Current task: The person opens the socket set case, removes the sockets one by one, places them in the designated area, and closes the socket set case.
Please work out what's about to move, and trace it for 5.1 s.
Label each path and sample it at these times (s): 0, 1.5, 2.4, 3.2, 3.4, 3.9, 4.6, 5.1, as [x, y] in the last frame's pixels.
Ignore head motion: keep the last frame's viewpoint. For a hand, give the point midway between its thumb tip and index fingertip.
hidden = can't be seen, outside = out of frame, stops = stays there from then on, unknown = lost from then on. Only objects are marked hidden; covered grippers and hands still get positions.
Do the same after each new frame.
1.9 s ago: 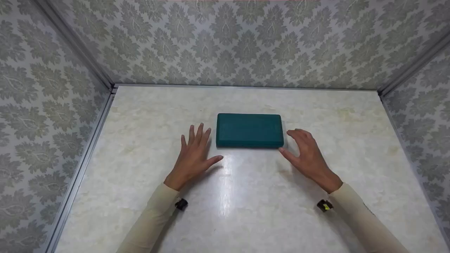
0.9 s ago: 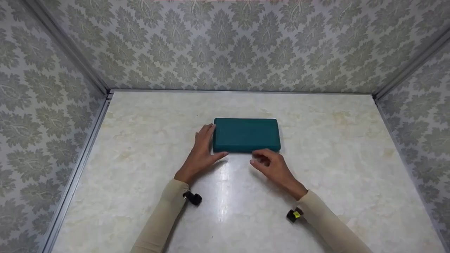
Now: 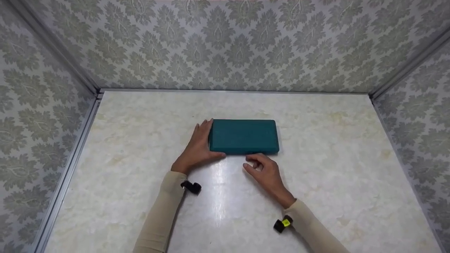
teal plastic socket set case: [244, 136] [245, 137] [245, 139] [246, 144] [247, 146] [246, 146] [246, 150] [243, 156]
left hand: [215, 135] [214, 134] [214, 135] [212, 140] [212, 139] [212, 137] [214, 147] [210, 156]
right hand: [240, 160] [241, 150] [242, 153] [243, 160] [246, 161] [282, 144] [278, 144] [276, 137]

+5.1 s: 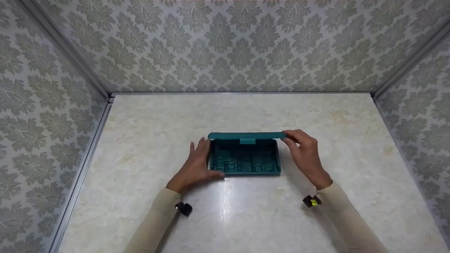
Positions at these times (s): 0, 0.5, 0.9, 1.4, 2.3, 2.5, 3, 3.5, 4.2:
teal plastic socket set case: [246, 153] [243, 148] stops
right hand: [277, 134] [274, 122] [270, 118] [268, 120] [265, 120] stops

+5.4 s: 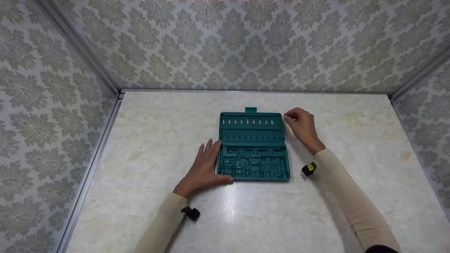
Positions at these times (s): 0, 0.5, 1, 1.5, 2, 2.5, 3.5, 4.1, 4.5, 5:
small silver bit socket: [285, 116] [298, 126] [304, 134] [302, 135] [302, 136] [301, 135] hidden hidden hidden hidden
right hand: [281, 115] [293, 125] [298, 133] [297, 134] [297, 134] [297, 135] [279, 124] [269, 120] stops

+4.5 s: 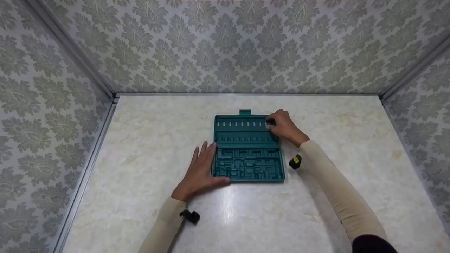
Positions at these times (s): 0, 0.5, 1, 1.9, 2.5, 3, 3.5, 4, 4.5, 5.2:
small silver bit socket: [266, 124] [267, 124] [268, 123] [284, 117] [305, 127] [302, 133] stops
right hand: [262, 121] [262, 121] [263, 122] [279, 117] [299, 127] [298, 133] stops

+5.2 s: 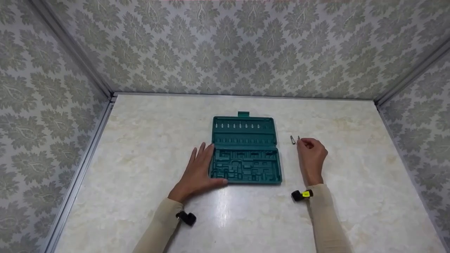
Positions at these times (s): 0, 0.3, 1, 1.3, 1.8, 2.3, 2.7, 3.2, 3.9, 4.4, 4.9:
small silver bit socket: [258, 126] [258, 126] [258, 126] [258, 126] [258, 126] [258, 126] [258, 126] [259, 126] [260, 124] [280, 120] [302, 130]
right hand: [295, 138] [296, 138] [278, 128] [263, 127] [254, 124] [253, 124] [253, 124] [255, 123] [255, 123] [274, 120] [296, 129]

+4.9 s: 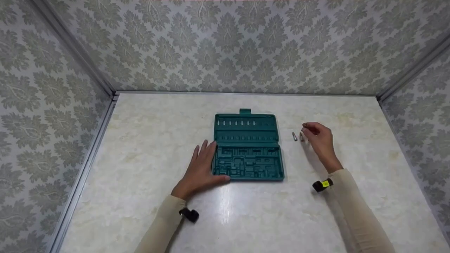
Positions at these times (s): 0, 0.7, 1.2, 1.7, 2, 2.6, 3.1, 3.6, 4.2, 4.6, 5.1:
small silver bit socket: [304, 126] [308, 137] stops
small silver bit socket: [254, 123] [254, 123] [254, 123] [254, 123] [254, 123] [254, 123] [254, 123] [254, 123] [254, 123] [254, 122] [271, 113]
right hand: [298, 125] [304, 136] [301, 136] [302, 135] [301, 130] [268, 127] [254, 124] [249, 122] [249, 122] [250, 120] [266, 113]

